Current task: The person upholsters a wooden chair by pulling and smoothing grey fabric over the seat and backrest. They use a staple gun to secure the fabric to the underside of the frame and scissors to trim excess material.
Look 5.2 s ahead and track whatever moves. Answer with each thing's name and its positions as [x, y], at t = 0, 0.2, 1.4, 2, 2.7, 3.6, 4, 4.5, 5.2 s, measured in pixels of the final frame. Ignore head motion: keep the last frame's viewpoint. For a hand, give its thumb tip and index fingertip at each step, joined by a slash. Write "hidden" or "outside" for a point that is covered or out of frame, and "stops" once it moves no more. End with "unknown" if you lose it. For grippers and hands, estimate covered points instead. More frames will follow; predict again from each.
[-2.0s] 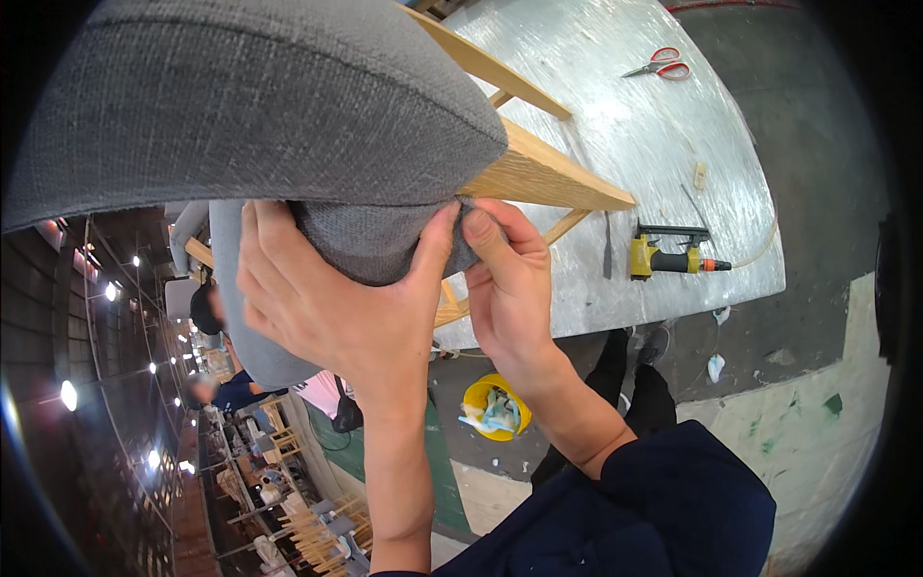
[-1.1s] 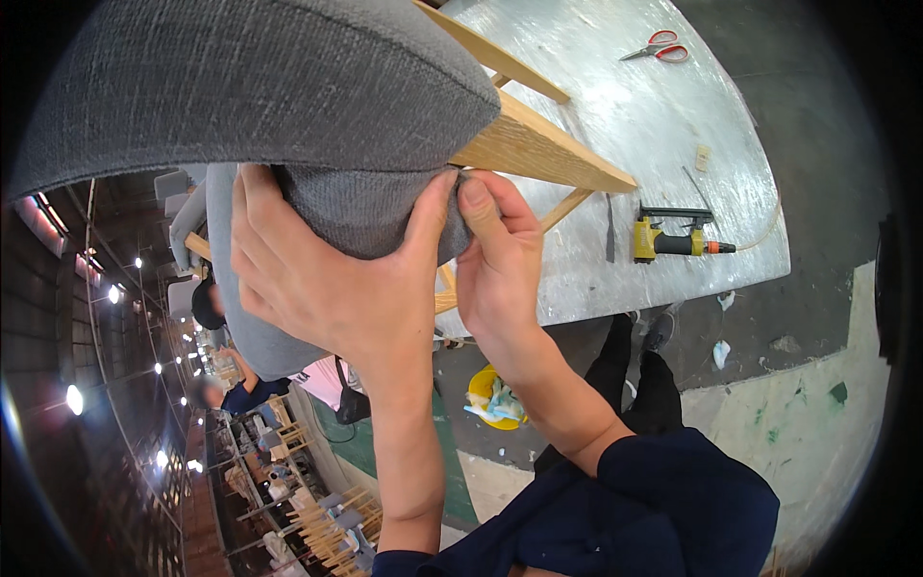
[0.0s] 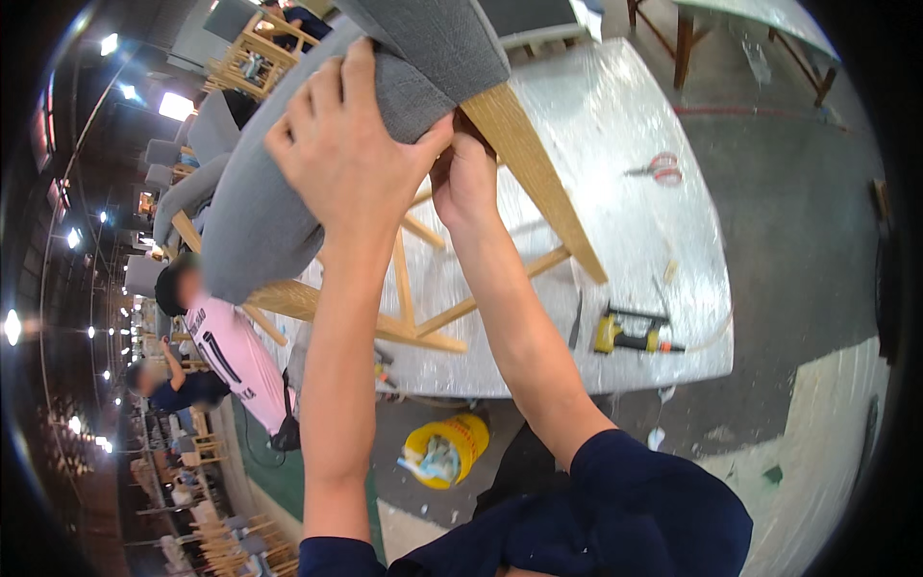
yellow and black staple gun: [630, 333] [630, 333] [646, 264] [476, 53] [472, 53] [675, 335] [653, 348] stops
grey seat fabric: [274, 209] [270, 133] [301, 86] [299, 88] [297, 91] [335, 233] stops
left hand: [441, 113]/[374, 42] [423, 49]/outside [410, 22]/outside [392, 10]/outside [379, 15]/outside [375, 98]/[361, 17] [405, 182]/[428, 115] [495, 250]/[510, 193] [436, 231]/[447, 165]
right hand: [444, 126]/[447, 101] [440, 59]/[435, 51] [618, 263]/[624, 259] [433, 65]/[437, 43] [432, 70]/[431, 44] [673, 314]/[652, 316] [632, 359]/[631, 366] [586, 304]/[588, 297] [660, 286]/[665, 278]

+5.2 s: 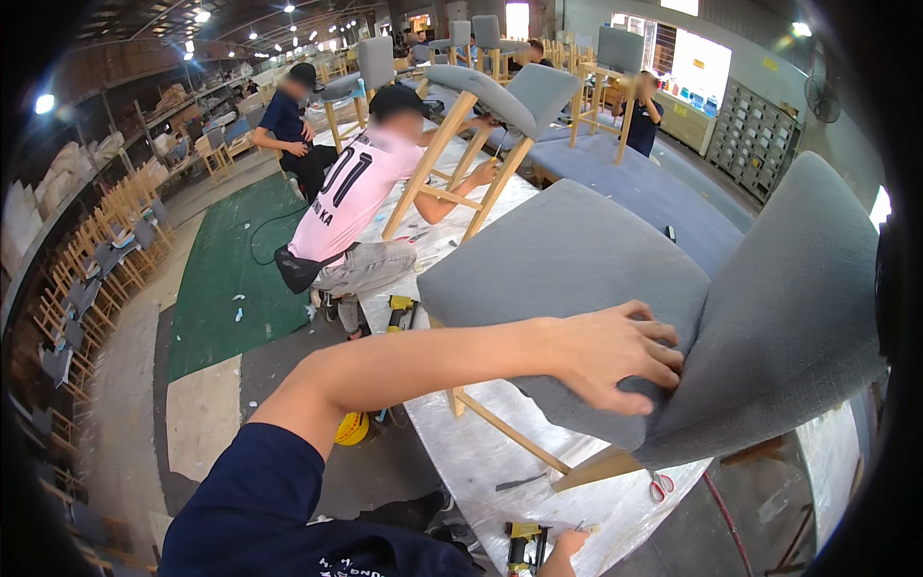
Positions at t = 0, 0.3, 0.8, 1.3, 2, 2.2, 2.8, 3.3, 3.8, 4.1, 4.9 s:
thin metal rod: hidden hidden hidden hidden hidden hidden hidden hidden hidden [584, 551] [524, 459]
white stuffing wad: hidden hidden hidden hidden hidden hidden hidden hidden [568, 568] [570, 509] [558, 429]
grey seat fabric: [570, 274] [570, 274] [570, 274] [570, 274] [570, 274] [570, 274] [570, 274] [570, 274] [570, 274] [570, 274] [601, 281]
left hand: [645, 405]/[666, 387] [679, 353]/[694, 330] [411, 349]/[427, 341] [502, 306]/[510, 317] [499, 331]/[501, 338] [494, 331]/[495, 338] [441, 351]/[440, 350] [486, 448]/[488, 464] [480, 465]/[495, 441] [552, 417]/[571, 428] [534, 424]/[557, 431]
right hand: [568, 527]/[576, 527] [590, 524]/[595, 524] [530, 539]/[537, 540] [503, 533]/[501, 533] [422, 536]/[421, 535] [459, 537]/[458, 536] [468, 530]/[465, 530] [473, 475]/[495, 464] [569, 553]/[567, 552] [570, 523]/[577, 515] [549, 439]/[563, 423]

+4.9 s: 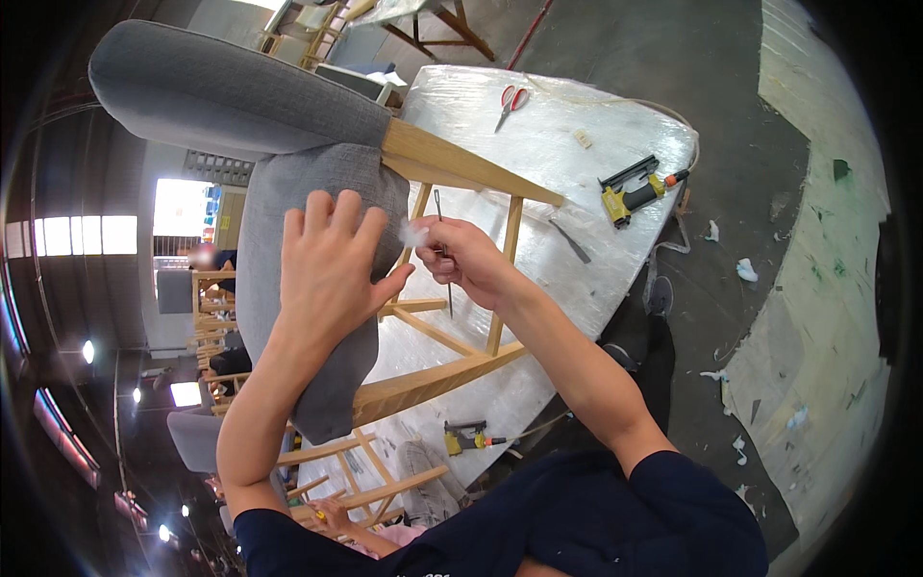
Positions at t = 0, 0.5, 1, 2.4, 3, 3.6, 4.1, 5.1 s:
thin metal rod: [444, 252] [467, 227] [436, 213] [395, 255] [389, 278] [383, 303] hidden hidden
white stuffing wad: [412, 234] [439, 214] [389, 220] hidden hidden hidden hidden hidden
grey seat fabric: [303, 260] [284, 262] [312, 215] [314, 219] [323, 220] [349, 289] [361, 294] [354, 308]
left hand: [395, 264]/[373, 236] [382, 221]/[374, 221] [367, 221]/[359, 216] [385, 236]/[383, 218] [376, 227]/[369, 188] [334, 213]/[330, 150] [335, 226]/[335, 156] [332, 227]/[361, 163]
right hand: [425, 238]/[407, 233] [442, 218]/[429, 206] [400, 217]/[398, 207] [403, 261]/[389, 267] [389, 244]/[372, 248] [380, 267]/[369, 281] [411, 235]/[392, 236] [386, 255]/[366, 246]

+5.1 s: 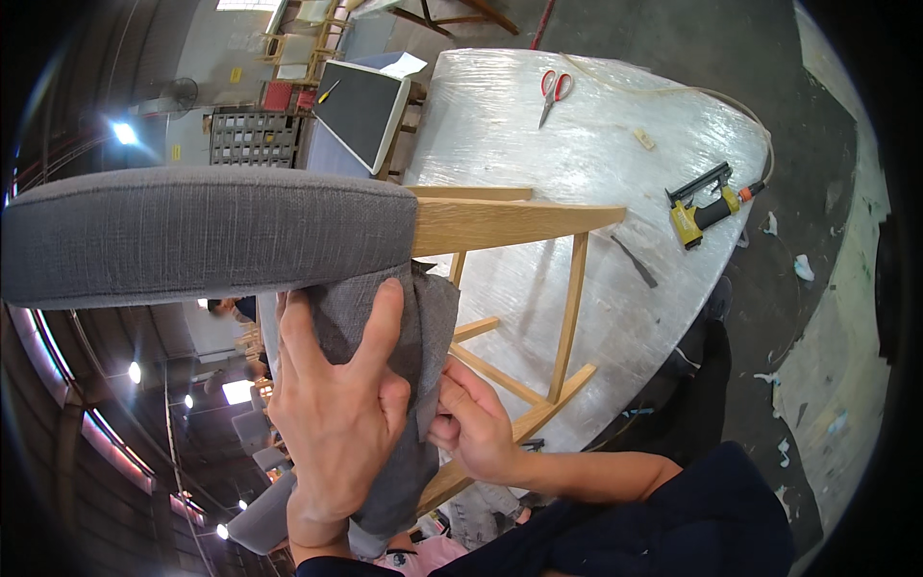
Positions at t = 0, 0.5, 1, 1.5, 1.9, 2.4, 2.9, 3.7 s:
grey seat fabric: [404, 368] [385, 373] [387, 374] [391, 375] [395, 379] [390, 310] stops
left hand: [366, 374]/[386, 287] [371, 383]/[382, 287] [370, 384]/[381, 289] [368, 380]/[381, 288] [370, 382]/[388, 287] [385, 363]/[396, 278] outside/[450, 558] [472, 376]/[432, 357]
right hand: [439, 376]/[412, 364] [427, 360]/[409, 368] [434, 369]/[408, 371] [428, 350]/[403, 339] [427, 354]/[404, 338] [479, 393]/[468, 400] [476, 526]/[450, 521] [703, 447]/[718, 405]

